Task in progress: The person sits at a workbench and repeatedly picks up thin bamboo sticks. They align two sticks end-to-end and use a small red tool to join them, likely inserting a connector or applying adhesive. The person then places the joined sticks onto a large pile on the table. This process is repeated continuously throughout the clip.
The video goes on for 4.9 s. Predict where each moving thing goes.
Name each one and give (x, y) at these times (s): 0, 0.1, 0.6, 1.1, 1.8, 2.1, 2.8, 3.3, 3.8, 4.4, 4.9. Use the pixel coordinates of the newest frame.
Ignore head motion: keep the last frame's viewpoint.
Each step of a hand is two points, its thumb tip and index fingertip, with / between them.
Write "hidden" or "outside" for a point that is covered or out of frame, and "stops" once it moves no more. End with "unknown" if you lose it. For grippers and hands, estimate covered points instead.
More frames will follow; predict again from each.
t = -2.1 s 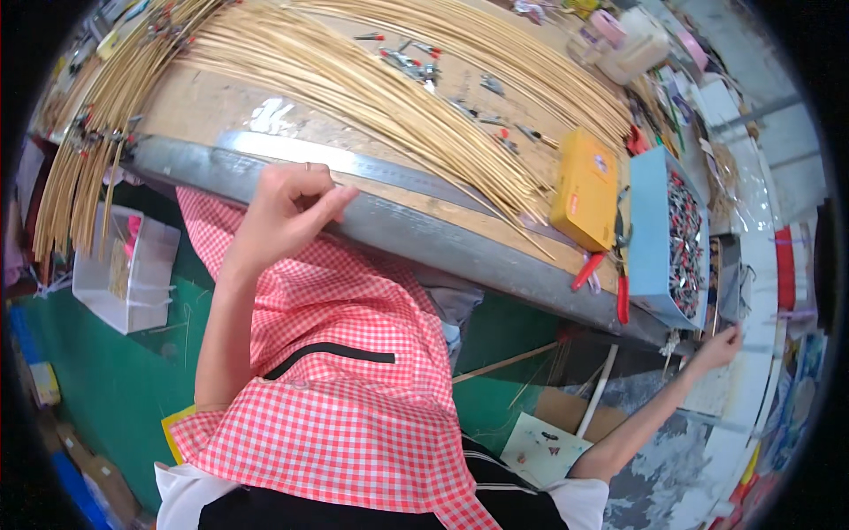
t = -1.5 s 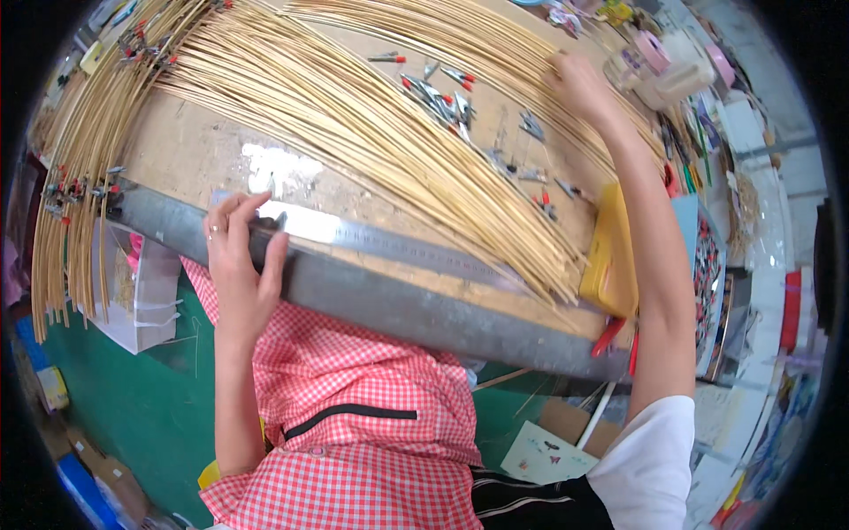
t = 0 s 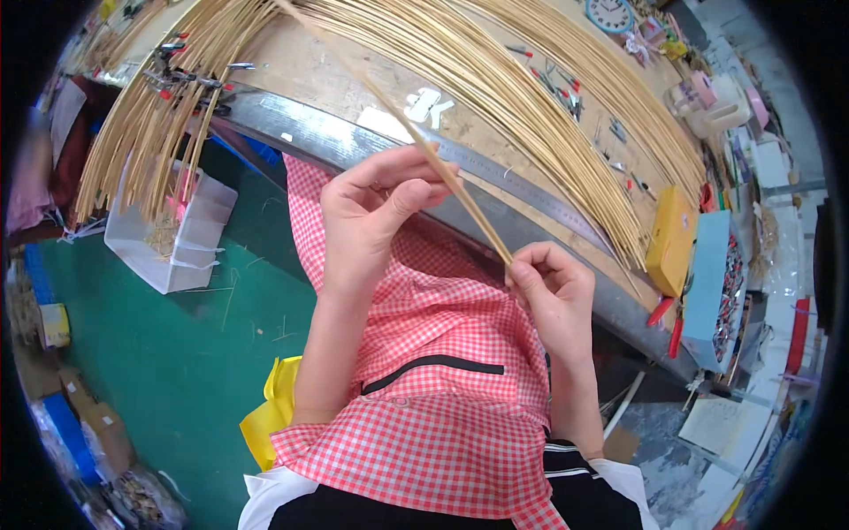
bunch of thin bamboo sticks: (431, 156) (401, 174) (432, 198) (435, 204) (430, 213) (429, 212) (424, 210) (421, 211) (693, 133) (655, 134) (516, 99)
left hand: (426, 181)/(432, 146) (423, 182)/(428, 168) (424, 176)/(436, 173) (426, 184)/(434, 178) (410, 183)/(421, 180) (410, 183)/(421, 180) (403, 184)/(416, 180) (392, 177)/(407, 163) (640, 163)/(652, 141) (547, 189)/(551, 174) (431, 172)/(445, 155)
right hand: (516, 266)/(514, 266) (498, 275)/(497, 275) (532, 255)/(534, 257) (513, 269)/(516, 267) (571, 198)/(579, 197) (591, 206)/(592, 205) (529, 305)/(526, 280) (512, 307)/(511, 294) (733, 136)/(731, 115) (634, 161)/(632, 142) (597, 144)/(592, 133)

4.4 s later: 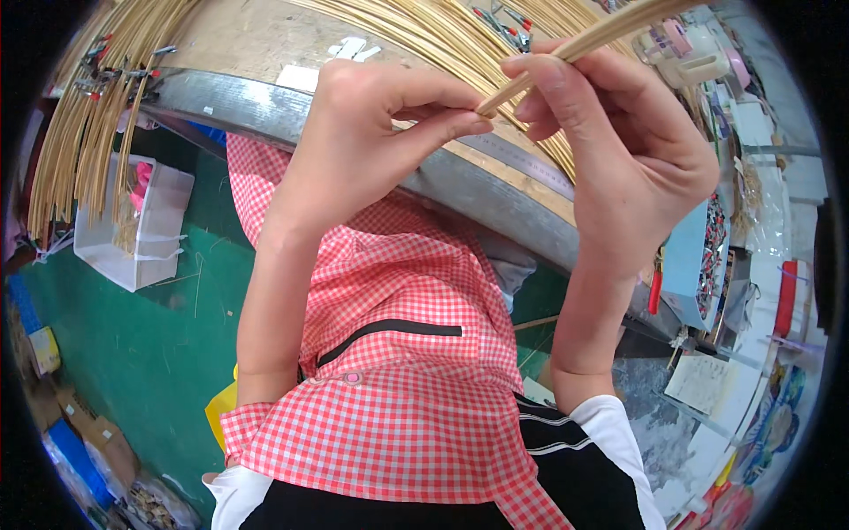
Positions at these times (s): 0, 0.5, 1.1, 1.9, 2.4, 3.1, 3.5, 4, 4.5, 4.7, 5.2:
bunch of thin bamboo sticks: (597, 37) (432, 29) (507, 61) (578, 98) (583, 104) (583, 150) (566, 174) (514, 218) (539, 224) (524, 193) (519, 154)
silver metal clip: hidden hidden (589, 129) (496, 167) (495, 173) (445, 204) hidden hidden hidden hidden hidden
metal clip with red tips: (590, 127) (590, 127) (590, 127) (590, 127) (590, 127) (590, 127) (590, 127) (590, 127) (590, 127) (590, 127) (608, 121)
left hand: (471, 120)/(475, 102) (337, 120)/(352, 100) (401, 158)/(419, 153) (440, 183)/(456, 178) (438, 181)/(452, 176) (408, 189)/(421, 184) (408, 204)/(423, 154) (433, 235)/(444, 216) (455, 238)/(460, 233) (440, 215)/(449, 210) (424, 190)/(429, 187)
right hand: (567, 64)/(560, 41) (539, 73)/(534, 62) (599, 99)/(599, 90) (506, 177)/(497, 156) (498, 184)/(489, 158) (569, 167)/(554, 141) (417, 215)/(407, 209) (562, 217)/(562, 194) (503, 229)/(503, 218) (546, 172)/(536, 155) (609, 115)/(606, 109)

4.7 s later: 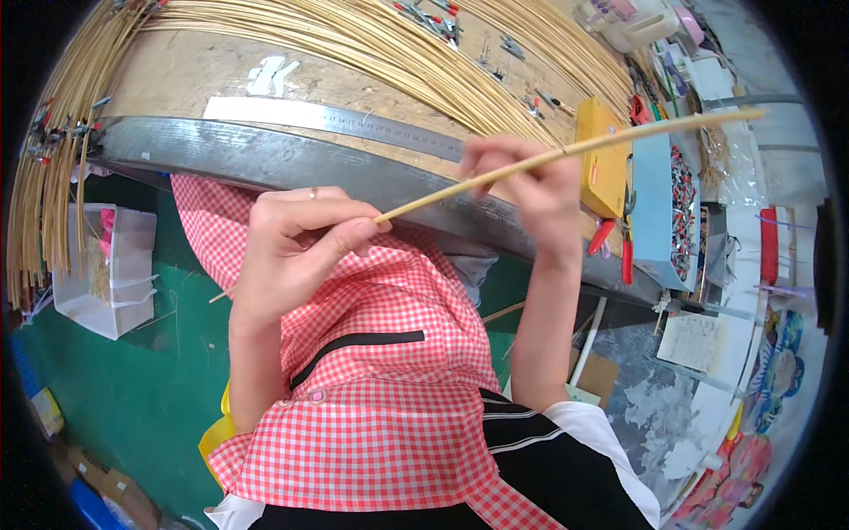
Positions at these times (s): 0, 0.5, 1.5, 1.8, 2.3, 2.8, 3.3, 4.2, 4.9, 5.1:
bunch of thin bamboo sticks: (458, 189) (448, 148) (401, 155) (401, 165) (420, 180) (412, 196) (405, 203) (414, 244) (366, 193) (354, 194)
silver metal clip: hidden hidden hidden hidden hidden (198, 305) (196, 313) (216, 281) hidden hidden
metal clip with red tips: (535, 106) (554, 96) (408, 190) (398, 190) (397, 222) hidden hidden hidden hidden hidden
left hand: (371, 227)/(380, 220) (351, 204)/(357, 199) (343, 192)/(349, 184) (354, 200)/(352, 186) (353, 216)/(363, 207) (349, 227)/(347, 201) (350, 233)/(351, 219) (367, 254)/(386, 246) (334, 206)/(344, 201) (342, 204)/(345, 196)
right hand: (483, 162)/(470, 145) (554, 90)/(551, 84) (417, 205)/(400, 176) (408, 200)/(393, 181) (464, 164)/(451, 151) (338, 237)/(332, 225) (458, 178)/(452, 166) (394, 246)/(393, 224) (545, 113)/(544, 105) (557, 112)/(558, 106)

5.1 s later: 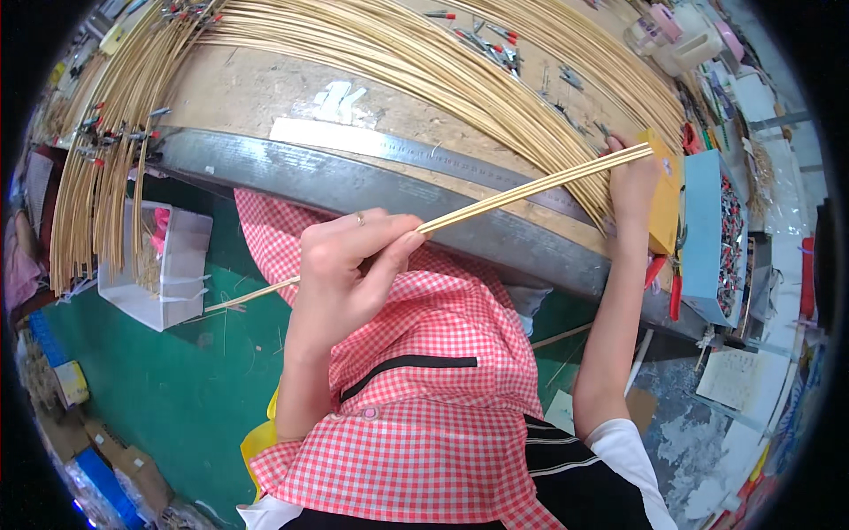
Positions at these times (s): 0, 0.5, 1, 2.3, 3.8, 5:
bunch of thin bamboo sticks: (424, 228) (438, 236) (468, 255) (457, 250) (432, 230) (502, 272)
silver metal clip: hidden hidden (256, 287) (211, 295) hidden hidden
dark gray metal clip: (583, 151) (547, 198) (489, 266) (492, 253) (406, 229) (477, 272)
left hand: (413, 236)/(416, 229) (428, 247)/(430, 231) (454, 262)/(460, 246) (449, 254)/(457, 235) (380, 237)/(380, 230) (460, 279)/(455, 286)
right hand: (613, 144)/(615, 138) (553, 213)/(548, 185) (491, 257)/(482, 244) (487, 253)/(476, 239) (621, 201)/(598, 204) (478, 280)/(469, 257)

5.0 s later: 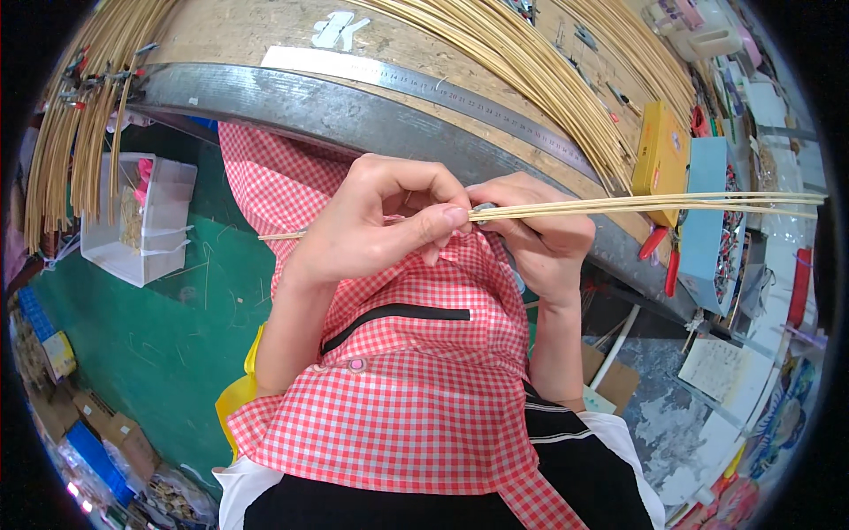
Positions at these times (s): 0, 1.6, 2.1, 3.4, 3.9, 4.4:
bunch of thin bamboo sticks: (511, 212) (488, 213) (463, 187) (411, 178) (404, 178) (398, 134)
silver metal clip: hidden (247, 270) (245, 288) (195, 277) (185, 278) (235, 274)
dark gray metal clip: (484, 208) hidden hidden hidden hidden (489, 159)
left hand: (464, 215)/(457, 224) (449, 224)/(463, 204) (439, 200)/(443, 189) (445, 175)/(463, 149) (436, 173)/(456, 153) (394, 144)/(407, 119)
right hand: (483, 220)/(475, 194) (389, 246)/(386, 235) (514, 177)/(503, 160) (504, 141)/(495, 171) (499, 141)/(483, 164) (481, 162)/(467, 129)

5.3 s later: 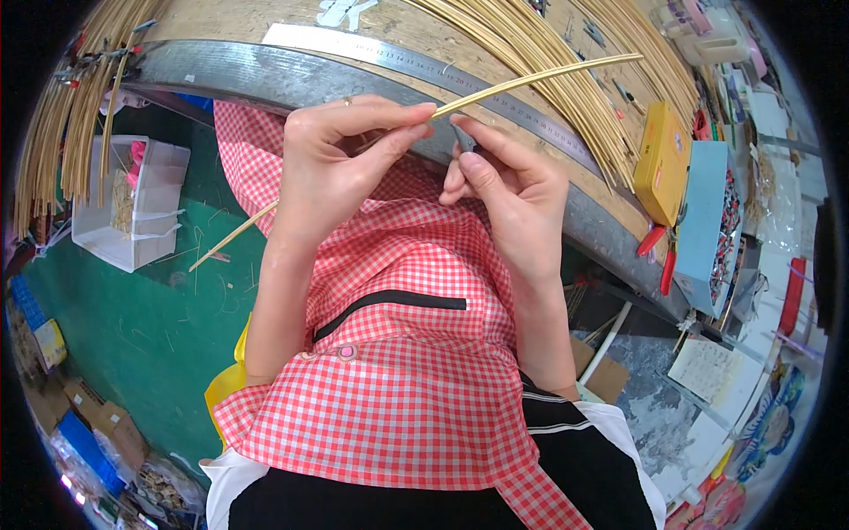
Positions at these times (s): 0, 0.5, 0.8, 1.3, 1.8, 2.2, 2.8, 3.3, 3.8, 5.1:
bunch of thin bamboo sticks: (411, 126) (417, 131) (425, 134) (429, 141) (436, 136) (443, 134) (473, 162) (482, 161) stops
silver metal clip: (219, 257) (215, 255) (214, 252) (221, 234) hidden hidden hidden hidden hidden hidden
dark gray metal clip: (463, 139) (473, 139) (475, 138) (475, 145) (477, 139) (489, 135) (522, 159) (528, 161) (528, 167) (485, 174)
left hand: (414, 132)/(425, 108) (421, 140)/(437, 114) (425, 142)/(442, 119) (424, 163)/(439, 123) (384, 126)/(405, 113) (405, 146)/(422, 128) (452, 164)/(462, 183) (458, 166)/(465, 186) (458, 167)/(462, 192) (457, 167)/(461, 193)
right hand: (466, 154)/(458, 118) (477, 152)/(463, 129) (479, 151)/(464, 130) (481, 158)/(466, 140) (482, 154)/(470, 137) (495, 152)/(480, 132) (520, 165)/(504, 145) (525, 166)/(515, 148) (521, 170)/(515, 153) (484, 176)/(475, 160)

